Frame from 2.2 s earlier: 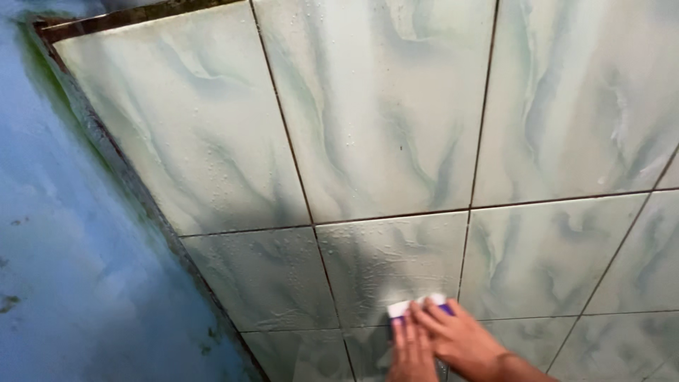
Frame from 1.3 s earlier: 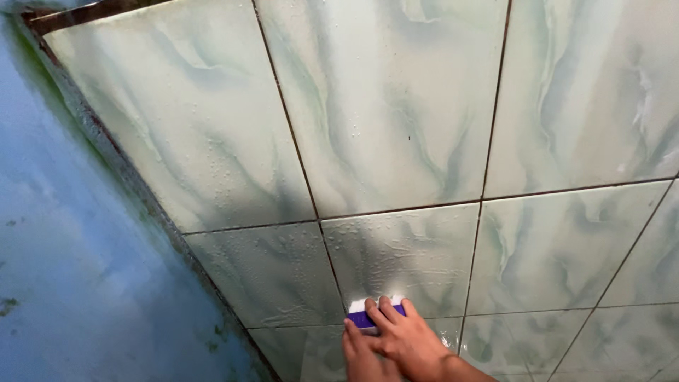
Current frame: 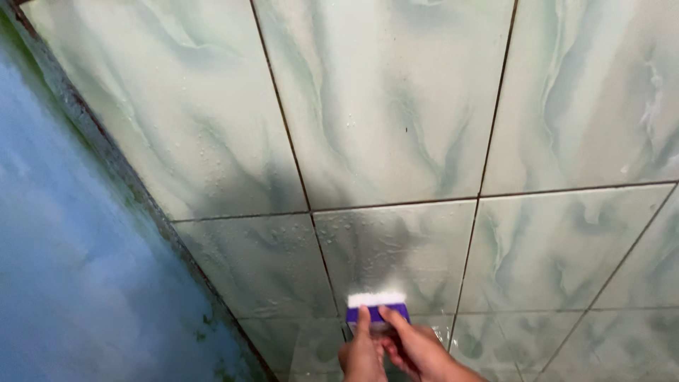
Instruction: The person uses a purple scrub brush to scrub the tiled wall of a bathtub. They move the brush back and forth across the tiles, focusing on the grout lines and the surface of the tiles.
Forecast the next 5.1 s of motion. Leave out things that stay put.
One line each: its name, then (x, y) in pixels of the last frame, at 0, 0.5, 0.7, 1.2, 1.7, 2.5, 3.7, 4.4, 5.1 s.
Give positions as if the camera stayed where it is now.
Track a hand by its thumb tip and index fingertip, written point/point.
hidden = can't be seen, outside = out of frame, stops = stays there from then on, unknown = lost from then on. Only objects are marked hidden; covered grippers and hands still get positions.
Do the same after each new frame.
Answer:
purple scrub brush: (378, 311) (434, 324) (377, 324) (437, 317) (386, 315) (403, 319) (401, 304) (383, 297) (441, 313)
left hand: (365, 310)/(379, 330) (418, 318)/(431, 333) (363, 320)/(379, 334) (420, 310)/(431, 320) (369, 306)/(389, 321) (383, 307)/(405, 334) (388, 296)/(395, 323) (368, 287)/(378, 309) (431, 299)/(430, 316)
right hand: (387, 310)/(390, 342) (443, 324)/(446, 354) (387, 323)/(393, 352) (443, 314)/(447, 343) (397, 310)/(399, 334) (411, 314)/(412, 342) (415, 298)/(412, 327) (396, 287)/(396, 320) (458, 298)/(451, 329)

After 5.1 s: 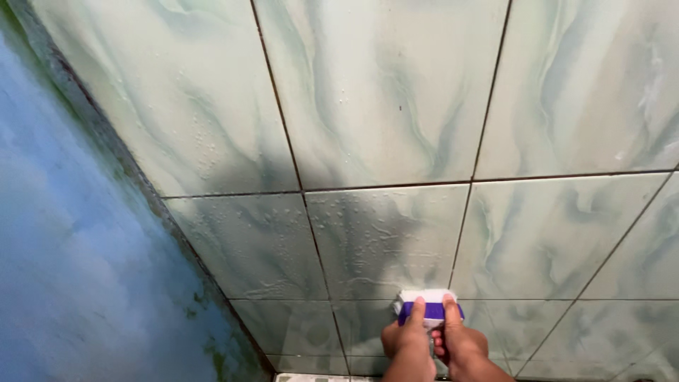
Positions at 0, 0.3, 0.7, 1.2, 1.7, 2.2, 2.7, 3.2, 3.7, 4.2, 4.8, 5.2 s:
purple scrub brush: (429, 309) (435, 272) (436, 277) (421, 304) (415, 313) (426, 316) (432, 268) (398, 246) (237, 193) (180, 126) (223, 166) (339, 210)
left hand: (419, 294)/(417, 312) (419, 260)/(421, 276) (419, 261)/(420, 272) (411, 294)/(411, 313) (396, 307)/(398, 317) (405, 306)/(412, 316) (392, 265)/(423, 274) (326, 254)/(306, 228) (265, 269)/(200, 202) (263, 294)/(203, 209) (238, 277)/(130, 196) (230, 284)/(122, 199)
right hand: (447, 293)/(438, 326) (451, 257)/(447, 288) (455, 261)/(443, 284) (439, 297)/(430, 321) (423, 309)/(420, 331) (434, 312)/(435, 334) (423, 277)/(455, 279) (384, 284)/(368, 207) (236, 264)/(74, 226) (225, 228)/outside (247, 246)/(71, 199) (327, 259)/(174, 241)

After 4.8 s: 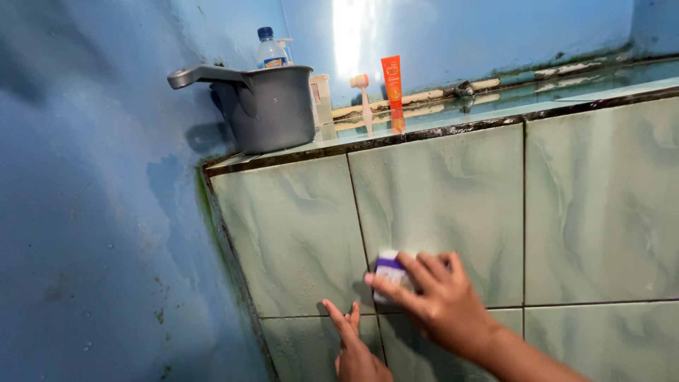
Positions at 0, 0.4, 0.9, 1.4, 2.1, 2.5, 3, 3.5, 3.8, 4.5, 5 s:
purple scrub brush: (408, 277) (445, 290) (459, 300) (432, 291) (430, 259) (396, 276) (393, 262) (382, 236) (406, 201) (384, 202) (392, 202)
left hand: (373, 354)/(325, 302) (371, 356)/(325, 302) (375, 354)/(328, 303) (388, 347)/(358, 297) (395, 325)/(388, 308) (390, 323)/(380, 302) (399, 317)/(375, 284) (391, 324)/(364, 266) (381, 320)/(352, 253) (368, 297)/(359, 273) (373, 289)/(365, 265)
right hand: (409, 309)/(376, 285) (439, 315)/(400, 298) (449, 324)/(415, 303) (430, 303)/(386, 289) (429, 277)/(383, 262) (396, 291)/(353, 282) (385, 276)/(345, 264) (381, 249)/(335, 237) (407, 221)/(359, 207) (388, 225)/(341, 202) (404, 233)/(358, 186)

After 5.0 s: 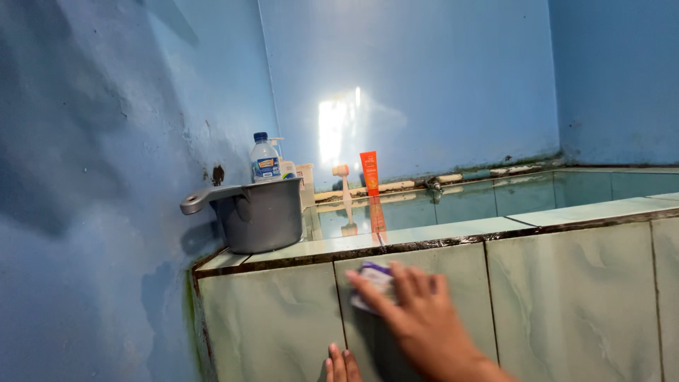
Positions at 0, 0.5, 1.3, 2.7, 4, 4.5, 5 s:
purple scrub brush: (384, 289) (455, 293) (328, 273) (453, 264) (457, 334) (450, 321) (448, 342)
left hand: (359, 360)/(352, 336) (361, 365)/(355, 339) (361, 350)/(355, 337) (348, 357)/(343, 335) (381, 351)/(375, 336) (398, 355)/(391, 336) (393, 367)/(391, 332)
right hand: (393, 314)/(359, 276) (449, 324)/(434, 269) (332, 291)/(293, 261) (447, 286)/(412, 272) (467, 363)/(454, 339) (457, 356)/(439, 326) (456, 371)/(437, 354)

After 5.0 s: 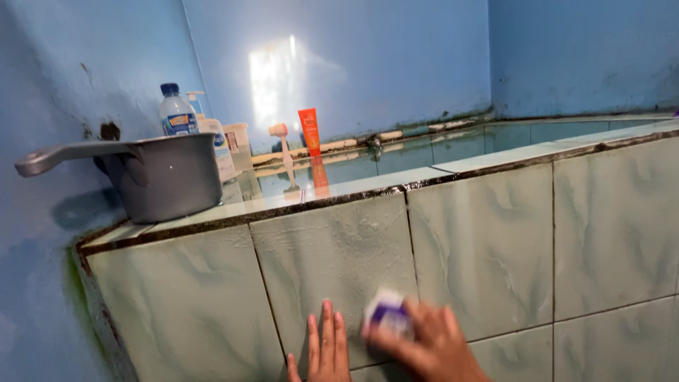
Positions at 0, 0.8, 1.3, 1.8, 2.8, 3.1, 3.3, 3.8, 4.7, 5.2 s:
purple scrub brush: (393, 320) (433, 373) (451, 357) (437, 359) (445, 355) (456, 338) (456, 357) (448, 360) (455, 374) (469, 373)
left hand: (338, 350)/(334, 314) (344, 359)/(339, 324) (352, 347)/(348, 314) (356, 357)/(350, 316) (359, 359)/(349, 316) (363, 371)/(352, 316) (360, 369)/(349, 313) (348, 358)/(344, 318) outside/(343, 322) (360, 373)/(343, 314)
right hand: (401, 350)/(381, 335) (427, 379)/(413, 363) (439, 360)/(403, 354) (438, 359)/(404, 349) (441, 354)/(408, 339) (456, 349)/(422, 333) (452, 353)/(415, 344) (438, 359)/(405, 349) (442, 372)/(399, 362) (457, 375)/(420, 365)

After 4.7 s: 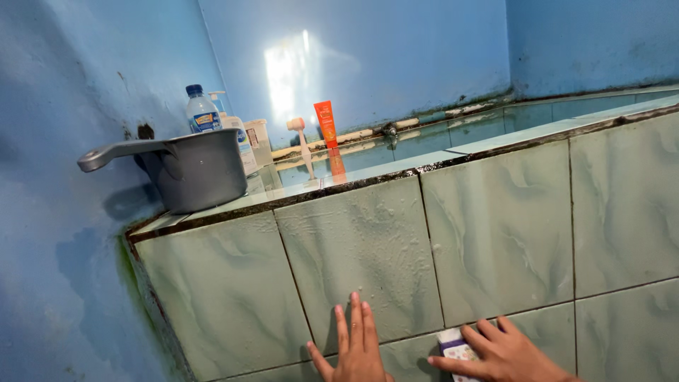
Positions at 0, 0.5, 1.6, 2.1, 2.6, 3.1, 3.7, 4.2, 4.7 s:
purple scrub brush: (468, 352) (482, 353) (468, 218) (392, 198) (374, 216) (431, 213) (455, 239) (437, 221) (440, 211)
left hand: (374, 365)/(360, 306) (378, 353)/(360, 298) (392, 244)/(377, 187) (349, 240)/(340, 209) (351, 245)/(342, 205) (372, 257)/(364, 190) (415, 262)/(375, 182) (399, 261)/(369, 178) (389, 259)/(373, 185)
right hand: (456, 351)/(414, 341) (471, 355)/(434, 345) (445, 245)/(454, 207) (388, 230)/(380, 186) (383, 236)/(385, 192) (421, 231)/(425, 186) (445, 257)/(422, 220) (429, 236)/(401, 211) (444, 246)/(422, 214)

